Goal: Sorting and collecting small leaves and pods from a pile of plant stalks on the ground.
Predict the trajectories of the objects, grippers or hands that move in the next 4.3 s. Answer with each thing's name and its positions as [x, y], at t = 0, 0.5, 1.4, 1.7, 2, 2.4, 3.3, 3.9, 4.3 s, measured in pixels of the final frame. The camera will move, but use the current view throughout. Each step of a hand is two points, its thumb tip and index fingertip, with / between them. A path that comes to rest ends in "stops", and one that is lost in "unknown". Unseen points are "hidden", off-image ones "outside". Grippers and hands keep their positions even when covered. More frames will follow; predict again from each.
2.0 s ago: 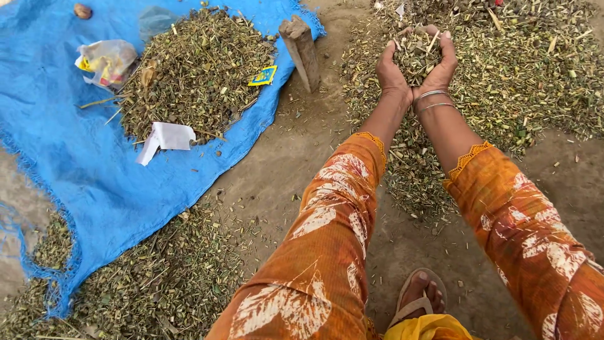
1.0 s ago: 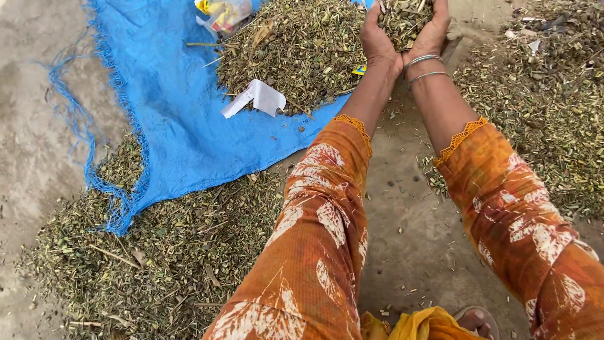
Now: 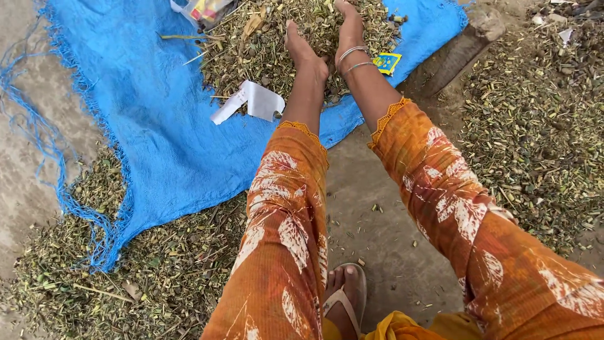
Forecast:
left hand: [287, 22]/[296, 20] [304, 29]/[299, 28] [408, 102]/[416, 104] [464, 130]/[462, 122] [480, 151]/[480, 143] [495, 154]/[500, 145] [510, 147]/[521, 143] [529, 134]/[550, 116] [515, 108]/[508, 81]
right hand: [345, 2]/outside [355, 29]/[342, 26] [418, 116]/[406, 107] [467, 135]/[459, 129] [485, 156]/[479, 149] [507, 162]/[498, 149] [538, 161]/[523, 151] [554, 141]/[544, 127] outside

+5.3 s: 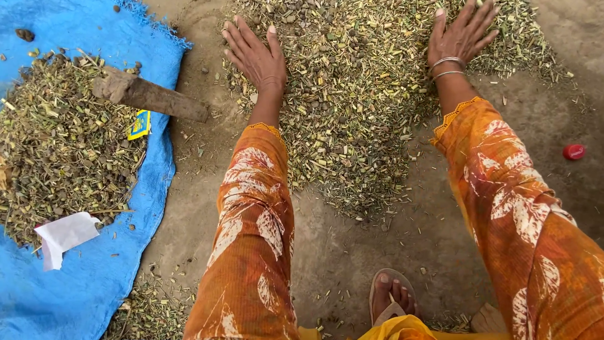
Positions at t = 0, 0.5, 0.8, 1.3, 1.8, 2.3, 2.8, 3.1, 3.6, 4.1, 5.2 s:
handful of chopped stalks and leaves: hidden hidden hidden hidden hidden [328, 84] [324, 94] [320, 99] [309, 110] [281, 118] [153, 137]
left hand: [269, 29]/[234, 15] [321, 16]/outside [331, 27]/[332, 14] [324, 59]/[317, 38] [296, 83]/[278, 67] [313, 83]/[306, 65] [316, 95]/[316, 85] [316, 100]/[314, 85] [275, 100]/[293, 86] [248, 112]/[262, 94] [119, 143]/[126, 121]

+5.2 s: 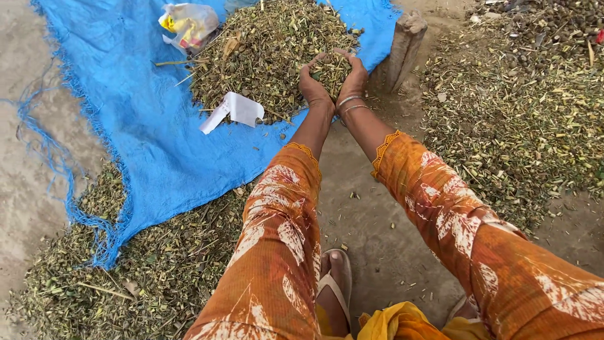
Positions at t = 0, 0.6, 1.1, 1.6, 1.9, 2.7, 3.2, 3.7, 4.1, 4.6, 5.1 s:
handful of chopped stalks and leaves: [331, 74] [269, 45] hidden hidden hidden hidden hidden hidden hidden hidden hidden
left hand: [304, 66]/[320, 51] [235, 38]/[251, 32] [269, 53]/[271, 52] [270, 35]/[260, 15] [274, 42]/[268, 16] [299, 62]/[294, 46] [336, 92]/[338, 80] [416, 113]/[420, 93] [459, 131]/[462, 106] [460, 146]/[469, 111] [457, 142]/[466, 110]
right hand: [352, 54]/[338, 46] [292, 13]/[292, 13] [290, 48]/[286, 50] [276, 39]/[266, 18] [284, 47]/[271, 25] [306, 58]/[298, 44] [345, 98]/[337, 81] [430, 112]/[421, 95] [472, 132]/[469, 109] [459, 169]/[473, 131] [445, 171]/[443, 151]

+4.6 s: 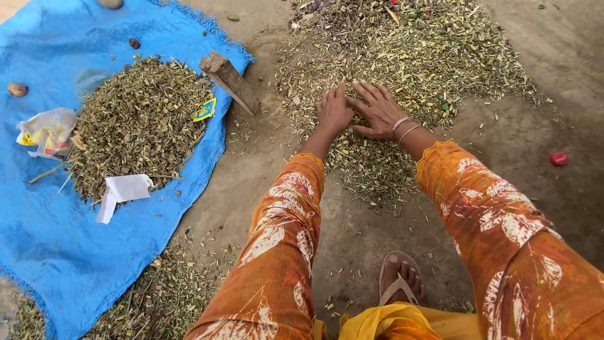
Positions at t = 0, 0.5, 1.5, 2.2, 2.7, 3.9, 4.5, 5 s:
handful of chopped stalks with dirt clods: hidden hidden hidden [360, 17] [363, 23] [359, 37] [363, 67] [358, 73]
left hand: [347, 112]/[341, 81] [344, 109]/[338, 80] [342, 65]/[332, 38] [348, 23]/outside [349, 33]/[346, 11] [350, 47]/[345, 20] [354, 73]/[357, 57] [355, 76]/[353, 60]
right hand: [348, 131]/[346, 95] [342, 137]/[336, 121] [358, 55]/[360, 36] [372, 35]/[375, 12] [372, 36]/[375, 11] [372, 42]/[369, 13] [380, 65]/[374, 52] [366, 69]/[361, 63]

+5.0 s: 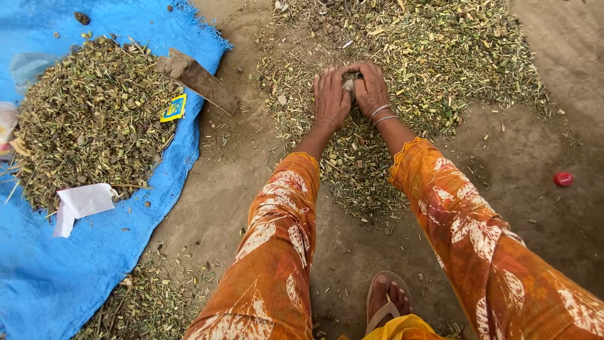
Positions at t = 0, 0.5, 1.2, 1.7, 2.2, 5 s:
handful of chopped stalks with dirt clods: [350, 83] [349, 94] [345, 88] [325, 82] [292, 65] hidden
left hand: [346, 86]/[344, 68] [336, 95]/[327, 79] [318, 80]/[336, 64] [295, 78]/[312, 57] [257, 63]/[272, 48] [86, 122]/[53, 107]
right hand: [359, 80]/[354, 71] [362, 87]/[358, 71] [365, 67]/[348, 59] [345, 59]/[327, 51] [311, 41]/[295, 36] [97, 118]/[75, 99]

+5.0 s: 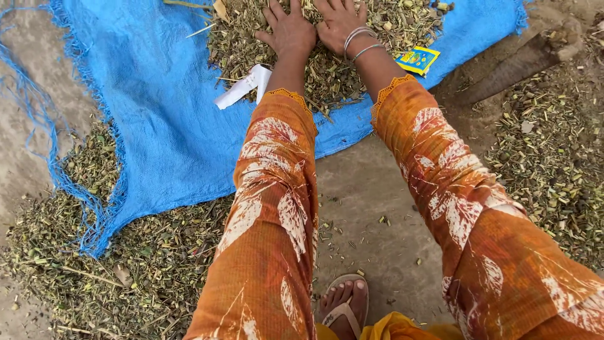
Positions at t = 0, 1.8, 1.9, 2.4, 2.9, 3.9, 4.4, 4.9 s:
left hand: [307, 27]/outside outside outside outside [595, 172]/outside outside outside outside
right hand: [322, 30]/outside outside outside outside outside outside outside outside

